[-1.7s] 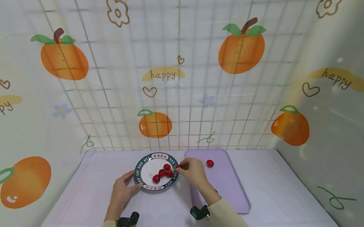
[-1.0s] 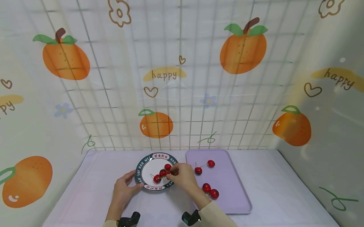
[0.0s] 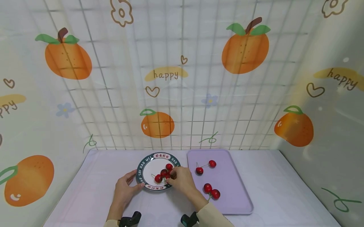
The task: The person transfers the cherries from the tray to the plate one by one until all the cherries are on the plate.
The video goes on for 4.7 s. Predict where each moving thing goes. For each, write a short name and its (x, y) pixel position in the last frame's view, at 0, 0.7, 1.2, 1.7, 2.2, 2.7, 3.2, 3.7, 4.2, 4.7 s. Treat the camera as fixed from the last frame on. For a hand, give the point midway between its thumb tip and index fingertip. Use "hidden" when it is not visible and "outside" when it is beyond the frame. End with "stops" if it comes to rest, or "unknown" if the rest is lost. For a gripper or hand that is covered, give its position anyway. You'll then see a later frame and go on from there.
pair of red cherries: (212, 191) (212, 191) (212, 191) (212, 191) (212, 191) (212, 191) (212, 191) (213, 190) (206, 185) (200, 178)
right hand: (180, 174) (182, 174) (192, 173) (204, 174) (212, 181) (214, 191) (216, 197) (218, 191) (218, 182) (213, 175)

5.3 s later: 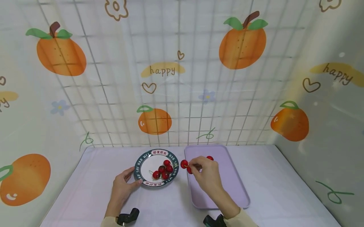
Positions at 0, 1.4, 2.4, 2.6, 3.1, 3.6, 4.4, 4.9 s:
pair of red cherries: (187, 166) (158, 165) (146, 172) stops
right hand: (202, 163) (173, 160) (160, 168) (160, 169) (160, 170) (160, 168) (181, 158) (197, 153)

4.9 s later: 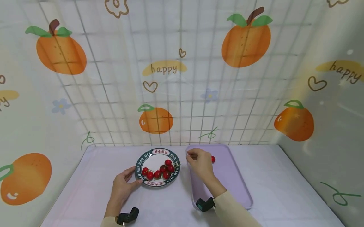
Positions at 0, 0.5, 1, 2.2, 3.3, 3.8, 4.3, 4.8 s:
red cherry: (213, 159) (213, 159) (213, 159) (211, 158) (204, 150) (190, 148) (175, 152) (165, 157)
right hand: (199, 152) (217, 150) (224, 153) (222, 156) (216, 149) (201, 147) (188, 150) (178, 155)

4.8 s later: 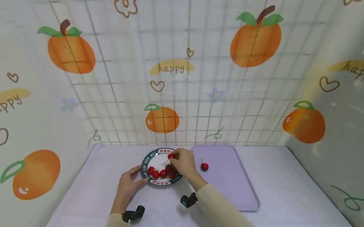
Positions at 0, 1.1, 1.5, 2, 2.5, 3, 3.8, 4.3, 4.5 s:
red cherry: (171, 156) (163, 161) stops
right hand: (184, 155) (177, 159) (179, 157) (190, 154) (203, 152) (217, 157) (216, 162) stops

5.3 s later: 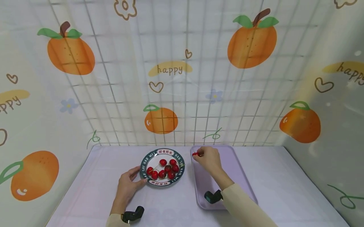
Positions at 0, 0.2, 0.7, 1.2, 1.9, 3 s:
dark red cherry: (196, 154) (192, 153) (179, 153) (168, 158) (159, 165) (158, 167)
right hand: (206, 153) (202, 152) (190, 152) (179, 155) (171, 162) (170, 165)

